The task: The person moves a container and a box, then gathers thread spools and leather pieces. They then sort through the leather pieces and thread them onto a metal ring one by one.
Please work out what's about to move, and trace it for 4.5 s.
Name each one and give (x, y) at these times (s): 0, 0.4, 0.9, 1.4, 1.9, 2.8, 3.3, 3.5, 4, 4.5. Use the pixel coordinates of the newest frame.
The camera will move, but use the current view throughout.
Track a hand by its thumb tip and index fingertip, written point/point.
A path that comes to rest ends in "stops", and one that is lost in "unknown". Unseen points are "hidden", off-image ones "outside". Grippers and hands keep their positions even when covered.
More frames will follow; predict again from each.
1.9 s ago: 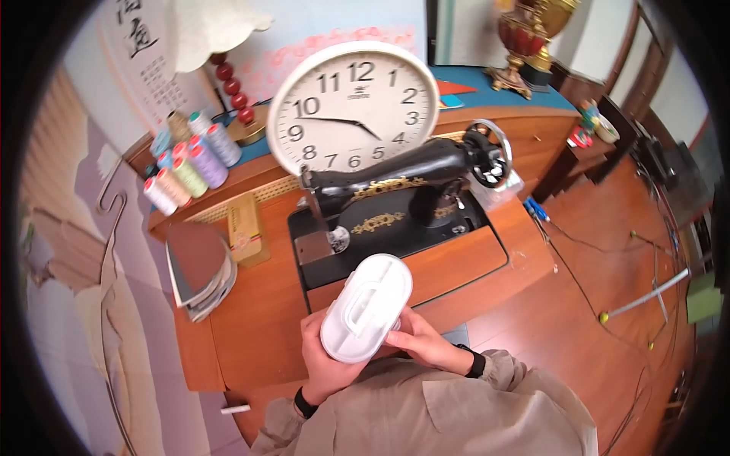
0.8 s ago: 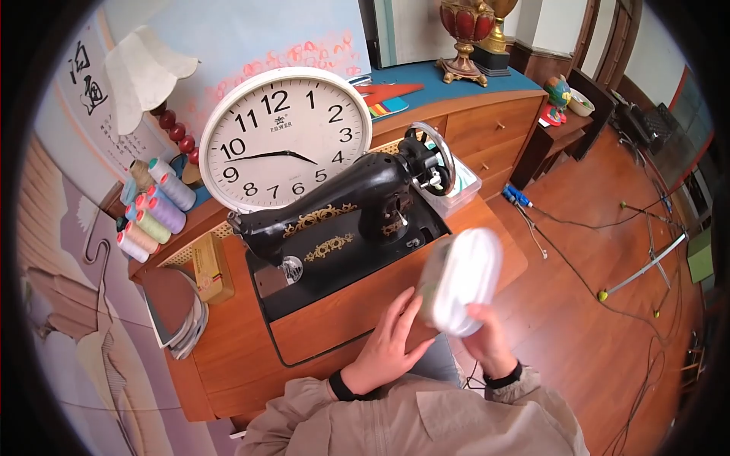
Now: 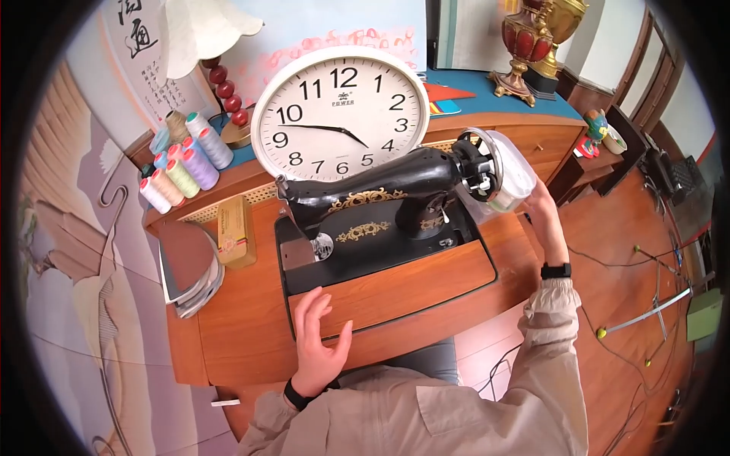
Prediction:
white lidded plastic container: (503, 171) (491, 151) (486, 145) stops
yellow Butterfly tin box: (235, 231) (235, 231) (235, 231) (233, 243) (342, 327) (500, 257) (502, 237) (505, 222) (494, 228) (503, 227)
left hand: (347, 324)/(330, 297) (330, 329)/(311, 304) (253, 283)/(222, 263) (250, 271)/(235, 241) (337, 368)/(346, 340) (426, 396)/(443, 390) outside outside (180, 248)/(156, 233) (172, 262)/(173, 260)
right hand: (531, 189)/(521, 169) (469, 199)/(489, 174) (478, 225)/(508, 188) (475, 259)/(498, 229) (386, 330)/(382, 306) (519, 261)/(517, 245) (498, 268)/(514, 234) (506, 253)/(516, 221) (479, 267)/(488, 244) (416, 290)/(416, 265)

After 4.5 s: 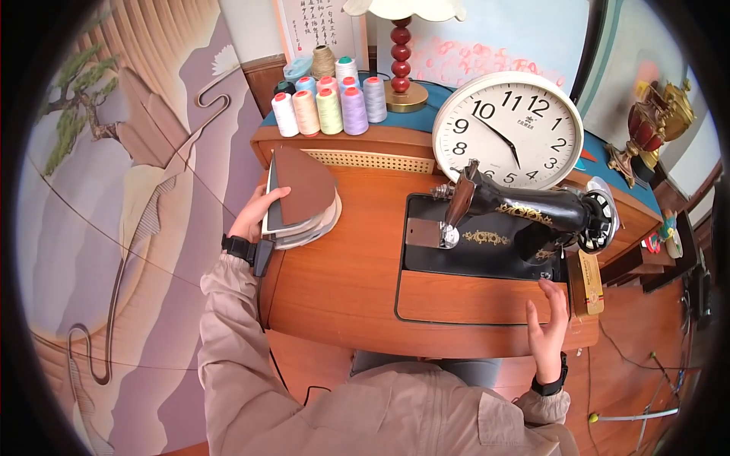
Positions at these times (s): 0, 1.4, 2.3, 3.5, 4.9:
stack of semicircular leather pieces: (301, 196) (315, 230) (503, 336) (578, 329) (559, 311)
left hand: (287, 188)/(278, 186) (293, 222)/(298, 218) (502, 350)/(487, 309) (587, 344)/(567, 307) (368, 104)/(353, 76)
right hand: (534, 304)/(542, 283) (511, 336)/(517, 319) (534, 358)/(540, 312) (613, 332)/(612, 297) (529, 337)/(542, 315)

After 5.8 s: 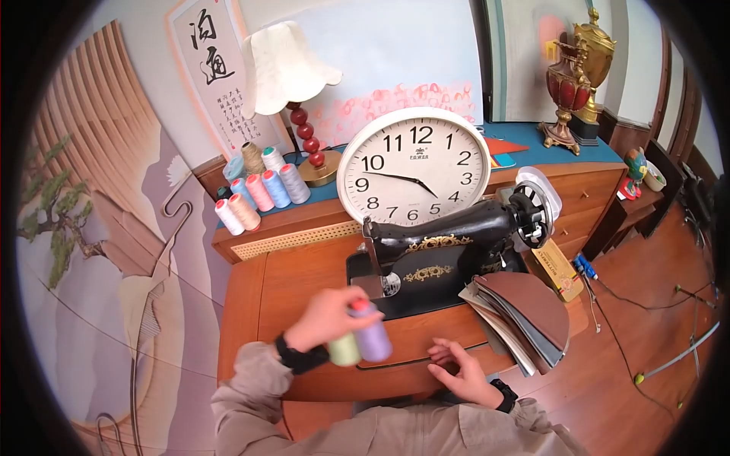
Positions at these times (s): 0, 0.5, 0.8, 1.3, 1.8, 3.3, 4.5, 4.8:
light green thread spool: (342, 347) (412, 336) (427, 328) stops
purple thread spool: (370, 332) (441, 333) (441, 333) (441, 332) (442, 331) (462, 319) stops
white thread spool with red core: (229, 218) (229, 218) (229, 218) (236, 221) (278, 293) (386, 348) stops
peach thread spool: (244, 212) (244, 212) (244, 212) (248, 216) (293, 272) (412, 339) stops
blue thread spool: (276, 189) (276, 189) (276, 189) (276, 189) (276, 189) hidden (324, 343) (343, 347)
gray thread spool: (294, 184) (294, 184) (294, 184) (294, 184) (294, 184) (296, 186) (346, 334) (368, 343)
left hand: (378, 318)/(363, 308) (420, 314)/(414, 305) (284, 241)/(272, 235) (250, 206)/(235, 198) (287, 259)/(278, 250) (302, 177)/(289, 162) (348, 317)/(347, 318) (365, 320)/(362, 316)
right hand: (431, 368)/(435, 341) (422, 364)/(429, 331) (424, 361)/(431, 331) (422, 361)/(431, 332) (424, 361)/(431, 333) (430, 362)/(431, 336) (433, 362)/(433, 336) (443, 357)/(452, 327)

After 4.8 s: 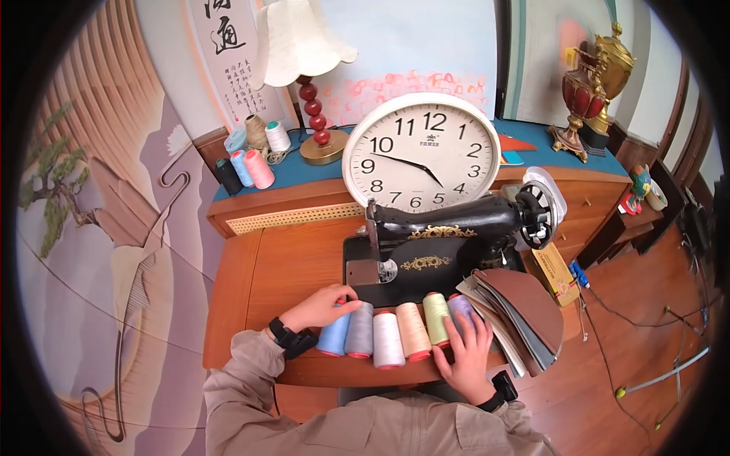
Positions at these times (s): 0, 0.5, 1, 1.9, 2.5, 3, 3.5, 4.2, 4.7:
pink thread spool: (259, 170) (259, 170) (261, 172) (311, 297) (326, 301) stops
light blue thread spool: (243, 169) (243, 169) hidden hidden (330, 275) (314, 279) stops
black thread spool: (227, 177) (227, 177) (227, 177) (227, 177) (227, 177) (227, 177) (230, 176) (264, 270) (272, 287)
left hand: (359, 305)/(356, 302) (276, 182)/(262, 173) (267, 168)/(254, 150) (315, 300)/(316, 273) (346, 294)/(338, 259) (244, 176)/(219, 165) (233, 169)/(219, 162) (261, 266)/(243, 250) (287, 301)/(272, 279)

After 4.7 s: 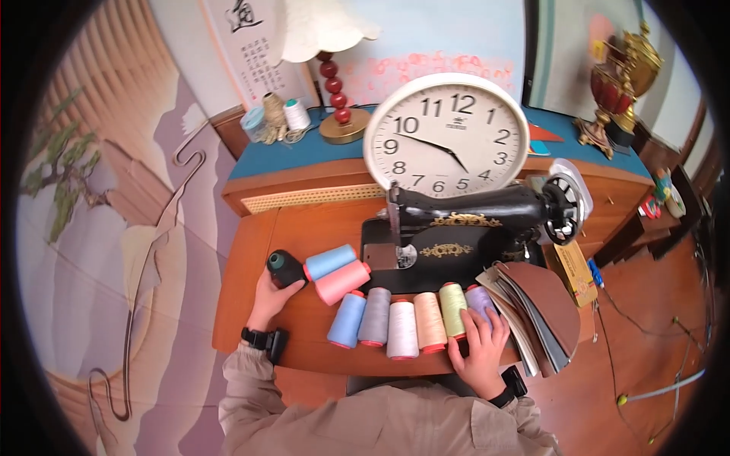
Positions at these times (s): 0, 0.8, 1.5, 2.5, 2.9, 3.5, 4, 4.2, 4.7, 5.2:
pink thread spool: (342, 282) (342, 282) (342, 282) (342, 282) (342, 282) (343, 280) (283, 143) (281, 145) (272, 147) (272, 146)
light blue thread spool: (330, 262) (330, 262) (330, 262) (265, 148) (255, 150) stops
black thread spool: (286, 269) (239, 155) stops
left hand: (301, 283)/(286, 260) (253, 157)/(234, 158) (322, 243)/(322, 244) (281, 154)/(261, 156) (272, 158)/(249, 161) (343, 297)/(333, 286) (288, 150)/(291, 150) (294, 154)/(276, 148) (286, 157)/(267, 157) (345, 321)/(330, 305)

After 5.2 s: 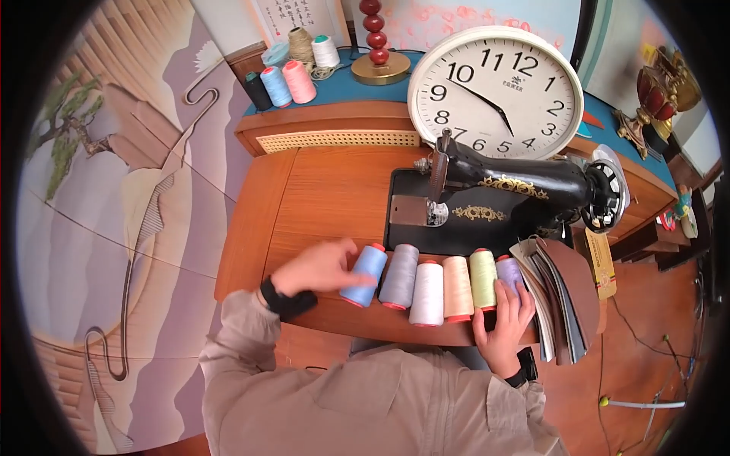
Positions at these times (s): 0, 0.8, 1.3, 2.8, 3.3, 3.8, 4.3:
white thread spool with red core: (428, 294) (428, 294) (428, 294) (428, 294) (428, 294) (429, 295) (341, 181)
blue thread spool: (364, 275) (327, 76) (323, 79) stops
gray thread spool: (399, 276) (399, 276) (399, 276) (349, 74) stops
left hand: (368, 280)/(351, 259) (338, 84)/(317, 79) (337, 90)/(312, 89) (363, 86)/(342, 79) (356, 96)/(335, 92) (439, 303)/(427, 252) (339, 182)/(331, 157)

